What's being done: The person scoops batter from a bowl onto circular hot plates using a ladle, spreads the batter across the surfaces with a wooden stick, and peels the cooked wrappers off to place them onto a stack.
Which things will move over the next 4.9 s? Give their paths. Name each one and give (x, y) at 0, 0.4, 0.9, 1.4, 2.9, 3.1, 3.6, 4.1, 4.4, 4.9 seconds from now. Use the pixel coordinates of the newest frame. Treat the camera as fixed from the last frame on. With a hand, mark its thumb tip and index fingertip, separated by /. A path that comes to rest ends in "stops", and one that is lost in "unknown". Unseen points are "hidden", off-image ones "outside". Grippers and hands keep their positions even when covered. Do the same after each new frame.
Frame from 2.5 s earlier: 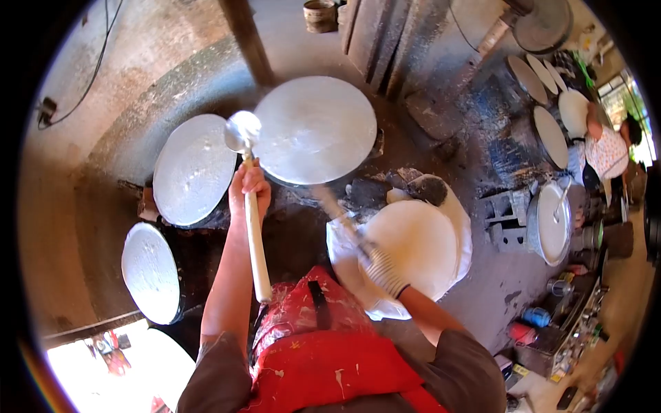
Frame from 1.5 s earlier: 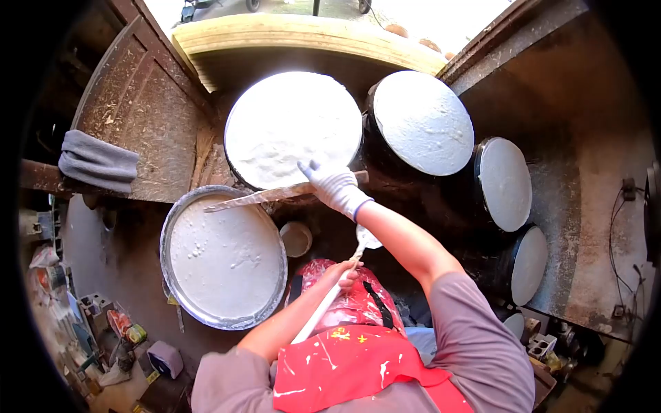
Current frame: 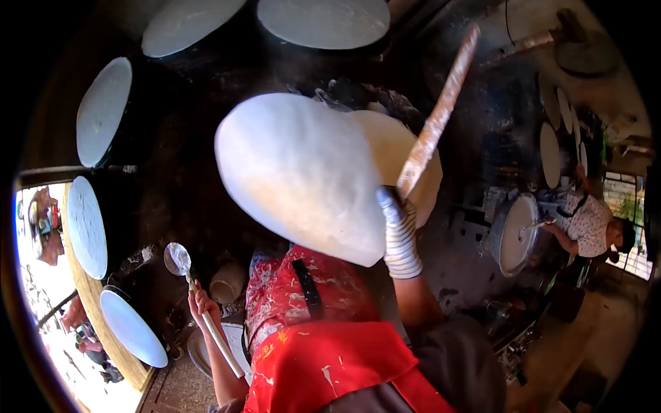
long-handled metal ladle: (202, 310) (211, 291) (222, 311) (225, 290) (181, 274) (176, 274) (185, 336) (245, 353) (241, 336) outside
flat wooden spreading stick: (436, 119) (436, 147) (436, 118) (433, 127) (179, 287) (175, 288) (183, 346) (200, 353) (204, 357) (184, 412)
thin round white wrapper: (302, 176) (361, 173) (367, 170) (365, 169) hidden hidden hidden hidden hidden hidden
left hand: (189, 292)/(195, 281) (197, 270)/(208, 255) (209, 296)/(214, 284) (212, 281)/(222, 265) (181, 281)/(187, 271) (177, 281)/(183, 270) (182, 338)/(183, 326) (231, 358)/(234, 353) (230, 343)/(232, 338) outside
right hand: (379, 188)/(373, 195) (418, 183)/(416, 185) (420, 157)/(421, 161) (421, 160)/(422, 165) (160, 198)/(162, 196) (167, 194)/(169, 190) (199, 325)/(203, 325) (201, 347)/(196, 341) (202, 348)/(201, 342) (175, 382)/(169, 395)

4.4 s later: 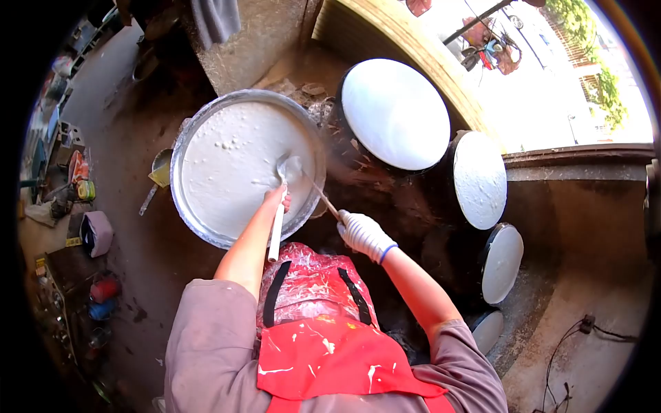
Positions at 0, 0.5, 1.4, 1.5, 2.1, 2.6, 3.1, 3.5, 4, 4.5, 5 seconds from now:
long-handled metal ladle: (281, 206) (241, 208) (274, 210) (321, 192) (437, 161) (425, 124) (408, 100) (389, 101) (377, 101) (367, 110) (371, 121)
flat wooden spreading stick: (323, 196) (365, 197) (349, 178) (409, 165) (456, 178) (447, 170) (429, 125) (432, 127) (437, 128) (421, 108) (413, 101)
left hand: (284, 185)/(286, 193) (233, 171)/(277, 159) (280, 184)/(288, 187) (332, 166)/(339, 170) (452, 148)/(450, 149) (436, 125)/(443, 111) (421, 98)/(425, 84) (401, 96)/(402, 83) (390, 93)/(389, 82) (380, 99)/(376, 89) (381, 103)/(375, 99)
right hand: (340, 225)/(342, 222) (398, 270)/(405, 238) (383, 261)/(390, 234) (418, 251)/(429, 230) (444, 223)/(455, 209) (424, 207)/(434, 200) (412, 138)/(417, 136) (412, 148)/(417, 146) (418, 150)/(422, 148) (416, 141)/(417, 135) (421, 138)/(419, 132)

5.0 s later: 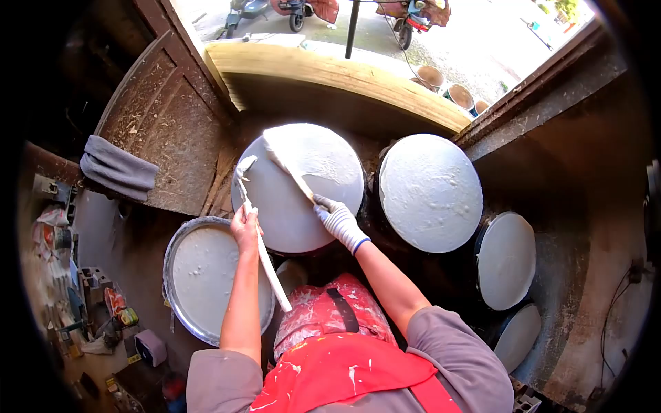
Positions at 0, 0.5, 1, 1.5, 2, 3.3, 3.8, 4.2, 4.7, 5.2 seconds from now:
long-handled metal ladle: (256, 229) (246, 249) (246, 266) (244, 286) (244, 299) (225, 308) (221, 327) (233, 328) (250, 327) (255, 331)
flat wooden spreading stick: (292, 173) (285, 187) (286, 196) (292, 179) (296, 199) (284, 242) (302, 265) (281, 270) (298, 267) (356, 229)
left hand: (255, 208)/(252, 204) (238, 224)/(242, 222) (234, 242)/(239, 239) (230, 264)/(236, 260) (231, 277)/(236, 273) (220, 295)/(226, 279) (216, 315)/(221, 306) (225, 314)/(233, 305) (240, 315)/(246, 303) (245, 320)/(250, 306)
right hand: (319, 209)/(317, 200) (327, 209)/(321, 201) (337, 201)/(331, 194) (342, 183)/(335, 178) (346, 187)/(337, 183) (286, 291)/(293, 272) (313, 296)/(307, 295) (314, 299)/(314, 304) (336, 290)/(336, 298) (386, 252)/(382, 264)

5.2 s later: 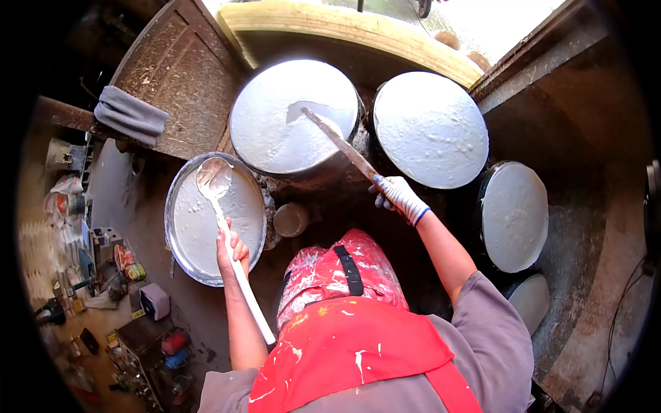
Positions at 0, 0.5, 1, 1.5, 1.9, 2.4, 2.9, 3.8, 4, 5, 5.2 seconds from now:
long-handled metal ladle: (229, 246) (251, 250) (243, 241) (227, 241) (229, 237) (229, 234) (237, 225) (265, 181) (285, 181) (206, 291) (201, 294)
flat wooden spreading stick: (346, 150) (329, 180) (354, 144) (348, 117) (346, 130) (302, 130) (333, 119) (332, 172) (302, 160) (267, 241) (262, 248)
left hand: (220, 231)/(228, 220) (241, 236)/(250, 224) (237, 226)/(249, 216) (219, 228)/(233, 218) (223, 224)/(237, 214) (223, 221)/(236, 211) (230, 207)/(244, 198) (270, 152)/(275, 159) (281, 147)/(285, 152) (186, 279)/(192, 270) (190, 279)/(196, 271)
right hand: (377, 176)/(373, 191) (374, 194)/(375, 208) (382, 174)/(380, 190) (362, 159)/(364, 142) (353, 168)/(357, 156) (326, 166)/(329, 155) (344, 161)/(347, 150) (352, 187)/(344, 186) (322, 201)/(320, 187) (290, 260)/(285, 250) (287, 266)/(283, 257)

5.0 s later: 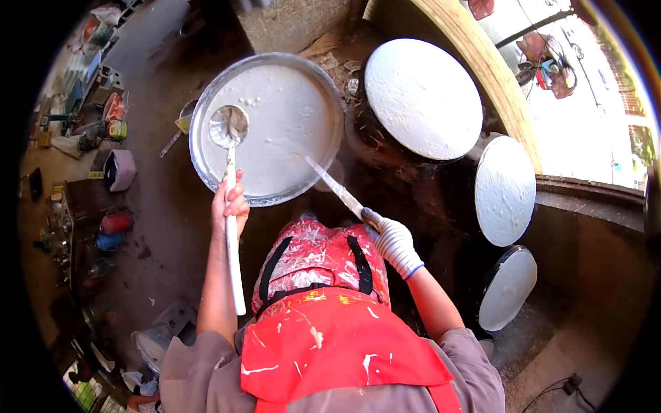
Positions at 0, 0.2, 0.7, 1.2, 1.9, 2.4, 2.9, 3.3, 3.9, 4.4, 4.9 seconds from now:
long-handled metal ladle: (230, 204) (217, 203) hidden hidden (241, 189) (324, 210) (422, 250) (436, 252) (434, 250) (421, 262) (401, 323)
flat wooden spreading stick: (341, 191) (320, 192) (310, 190) (303, 168) (327, 193) (411, 280) (520, 243) (541, 298) (539, 350) outside outside
thin round white wrapper: (508, 288) (508, 288) (508, 288) (508, 288) (508, 288) (508, 288) (508, 288) (495, 286) (519, 301) (463, 390) outside
right hand: (356, 225)/(355, 211) (341, 227)/(340, 214) (328, 227)/(329, 214) (312, 211)/(316, 196) (328, 219)/(327, 217) (384, 310)/(382, 309) (498, 272)/(512, 274) (522, 312)/(520, 316) (525, 346)/(521, 348) outside outside

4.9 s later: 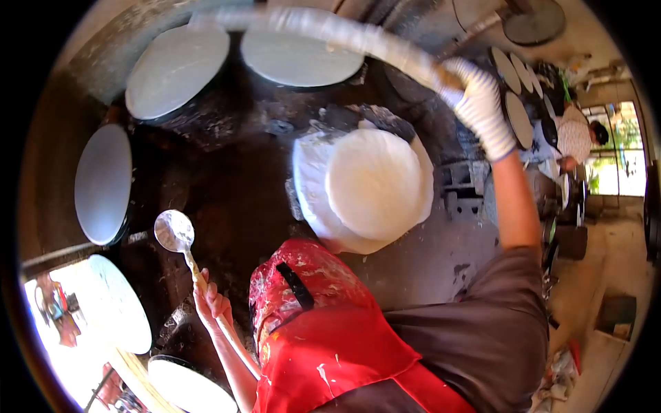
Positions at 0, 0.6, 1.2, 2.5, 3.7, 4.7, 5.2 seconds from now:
long-handled metal ladle: (207, 294) (230, 307) (228, 304) (304, 359) (312, 402) (121, 157) (99, 152)
flat wooden spreading stick: (341, 33) (334, 186) (367, 281) (282, 368) (261, 410) (133, 126) (131, 143)
thin round white wrapper: (346, 31) (381, 188) (354, 188) hidden hidden hidden (233, 150)
left hand: (203, 301)/(211, 285) (215, 297)/(223, 280) (216, 299)/(225, 284) (291, 363)/(295, 360) (302, 410)/(296, 403) (110, 142)/(114, 142) (100, 151)/(98, 145)
right hand: (440, 105)/(448, 89) (368, 219)/(369, 209) (342, 222)/(347, 209) (287, 357)/(280, 355) (265, 373)/(255, 384) (168, 135)/(157, 123) (158, 171)/(154, 158)

